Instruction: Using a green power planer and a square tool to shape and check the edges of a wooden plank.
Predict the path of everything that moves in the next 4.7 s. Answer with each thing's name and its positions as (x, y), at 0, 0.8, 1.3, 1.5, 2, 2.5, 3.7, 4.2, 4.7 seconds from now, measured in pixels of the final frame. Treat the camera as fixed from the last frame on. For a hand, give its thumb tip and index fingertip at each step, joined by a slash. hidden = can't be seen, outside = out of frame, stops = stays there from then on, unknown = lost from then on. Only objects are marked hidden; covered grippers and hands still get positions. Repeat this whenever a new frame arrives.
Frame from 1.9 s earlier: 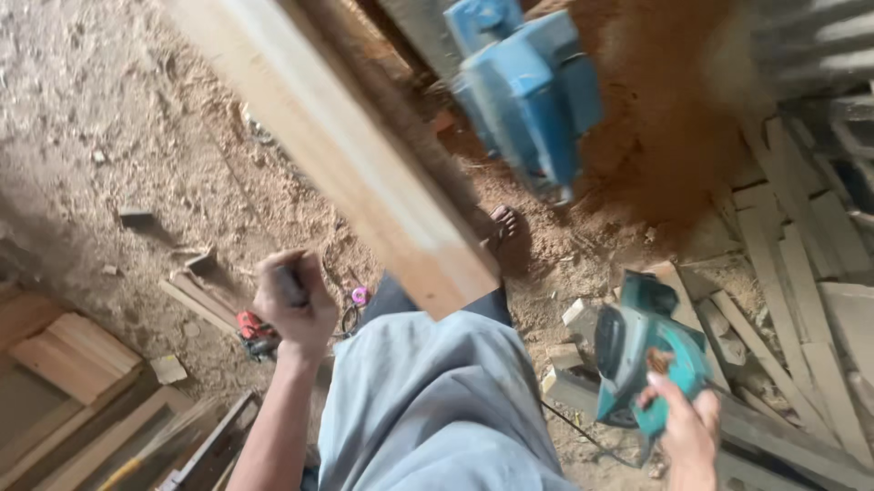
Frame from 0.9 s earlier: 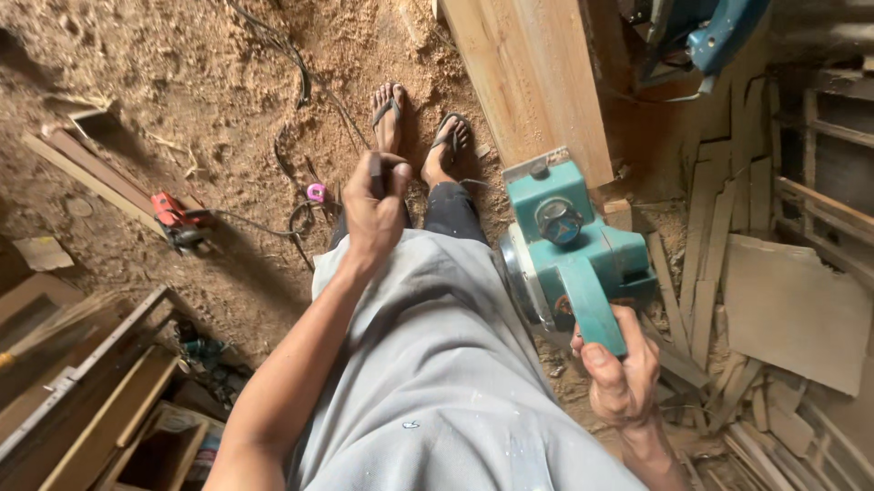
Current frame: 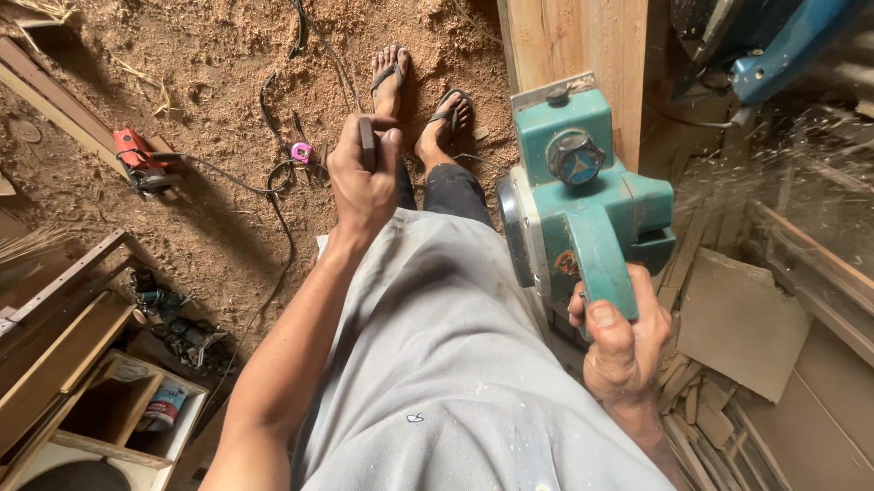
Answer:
green power planer: (584, 211) (577, 70) outside outside outside outside (601, 263) (600, 223) (601, 67)
try square with dark handle and steel blade: (366, 136) (381, 76) (436, 109) (407, 82) outside outside outside outside outside
left hand: (395, 139)/(392, 139) (412, 72)/(411, 65) (457, 113)/(457, 116) (436, 93)/(439, 93) outside outside (491, 5)/outside outside outside
right hand: (598, 311)/(587, 297) (600, 120)/(576, 134) outside outside outside unknown

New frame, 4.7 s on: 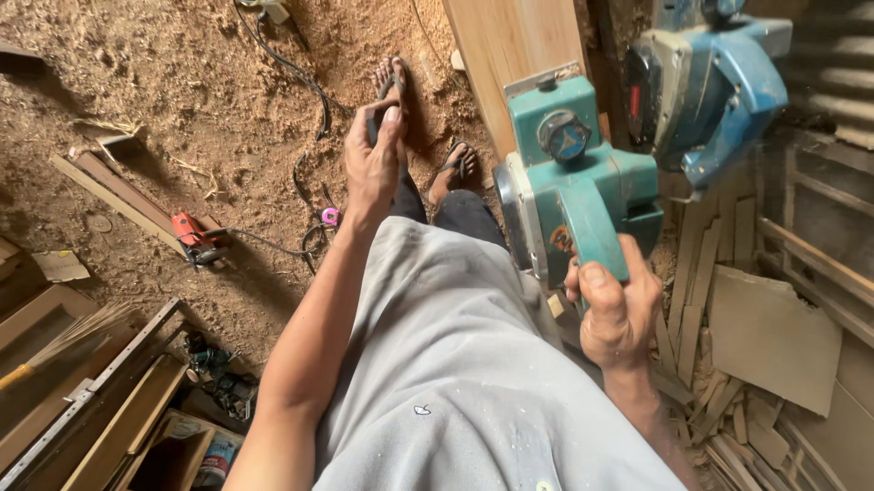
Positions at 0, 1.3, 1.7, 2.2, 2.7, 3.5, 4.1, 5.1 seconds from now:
green power planer: (574, 191) hidden (535, 93) (584, 242) outside outside (533, 148) hidden
try square with dark handle and steel blade: (377, 117) outside outside outside outside outside hidden outside
left hand: (392, 124)/(395, 113) outside outside outside outside outside outside outside

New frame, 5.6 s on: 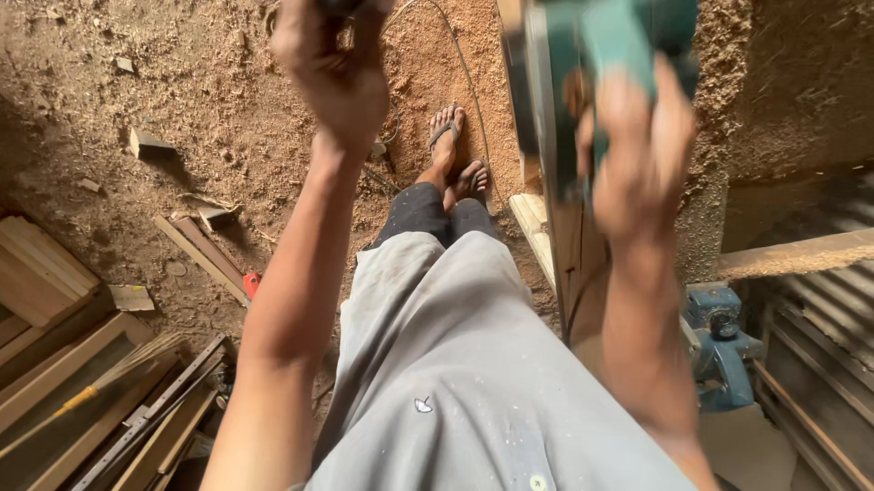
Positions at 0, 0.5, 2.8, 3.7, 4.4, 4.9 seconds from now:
green power planer: (598, 75) (603, 331) (574, 5) outside (583, 90) outside
try square with dark handle and steel blade: (348, 8) hidden hidden outside hidden hidden
left hand: outside outside/(402, 6) outside outside unknown
right hand: (619, 94)/(596, 123) (611, 413)/(600, 392) (586, 97)/(564, 131) outside (594, 174)/(577, 175) outside

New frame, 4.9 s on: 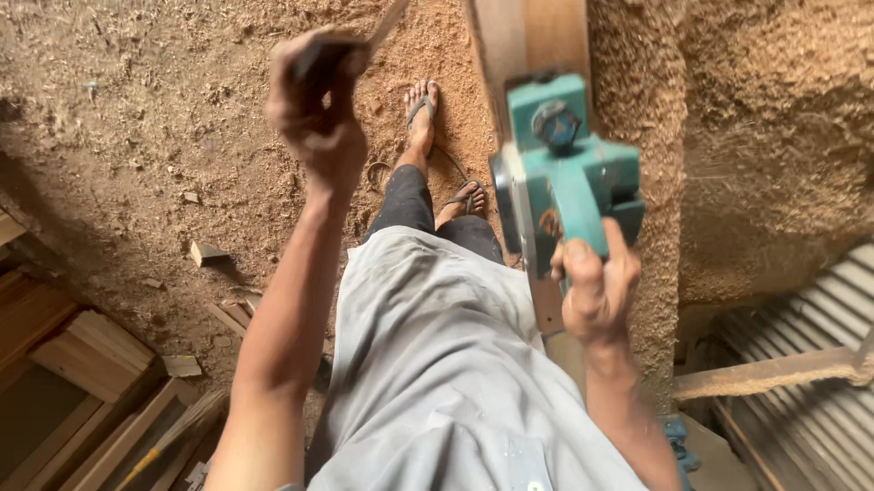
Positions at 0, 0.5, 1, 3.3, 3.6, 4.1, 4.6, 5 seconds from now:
green power planer: (567, 177) outside (575, 239) outside outside outside outside outside
try square with dark handle and steel blade: hidden (244, 35) (415, 45) hidden outside outside outside outside
left hand: (355, 66)/(342, 55) (221, 55)/(199, 62) (412, 70)/(402, 55) unknown
right hand: (579, 255)/(562, 266) outside (590, 302)/(578, 312) outside outside outside outside outside

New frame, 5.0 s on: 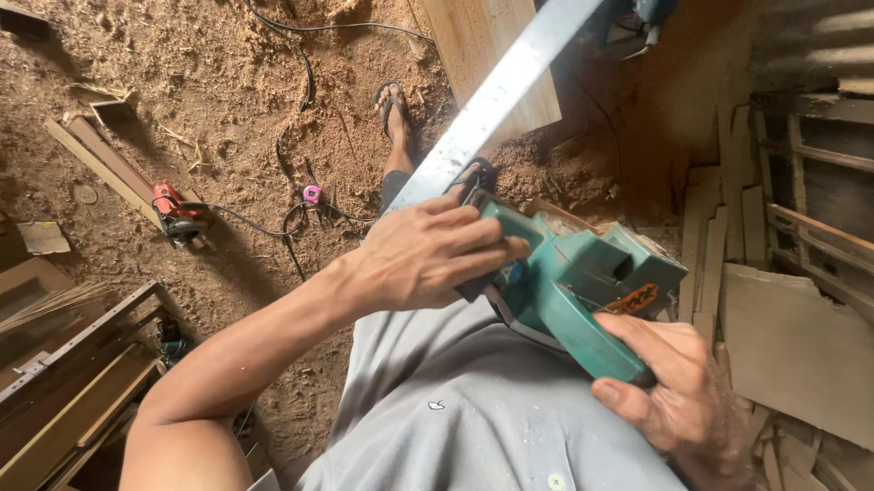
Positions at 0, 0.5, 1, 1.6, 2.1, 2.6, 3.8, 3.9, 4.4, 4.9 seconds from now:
green power planer: (580, 286) (582, 200) (565, 126) (548, 70) (527, 6) outside outside outside outside outside
try square with dark handle and steel blade: (471, 130) (338, 112) (379, 67) (362, 26) (403, 107) hidden (445, 188) (419, 169) (201, 77) outside
black power cord: hidden hidden hidden hidden hidden (562, 192) (468, 85) (457, 88) (391, 116) (243, 56)
left hand: (492, 279)/(524, 249) (436, 138)/(399, 106) (535, 101)/(437, 31) (514, 40)/outside (422, 111)/(423, 101) (501, 187)/(515, 151) (474, 242)/(479, 247) (435, 233)/(451, 231) (242, 99)/(247, 92) outside
right hand: (598, 390)/(600, 327) (601, 289)/(593, 278) (582, 232)/(578, 242) (569, 169)/(563, 189) (544, 59)/(542, 95) outside outside outside outside outside

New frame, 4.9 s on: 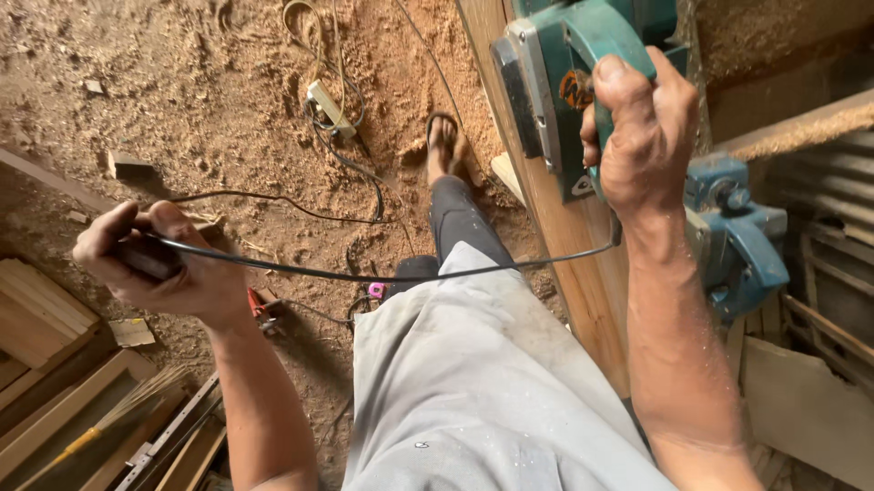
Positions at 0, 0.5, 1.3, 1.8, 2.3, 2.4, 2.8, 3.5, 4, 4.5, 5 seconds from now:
green power planer: (580, 82) outside outside outside outside outside outside hidden hidden hidden hidden
try square with dark handle and steel blade: (109, 225) outside outside outside outside outside outside outside outside hidden hidden
black power cord: (382, 278) (352, 150) outside outside outside outside outside outside outside outside hidden
left hand: (142, 227)/(135, 227) outside outside outside outside outside outside outside outside unknown
right hand: (609, 72)/(604, 106) outside/(553, 38) outside outside outside outside outside unknown

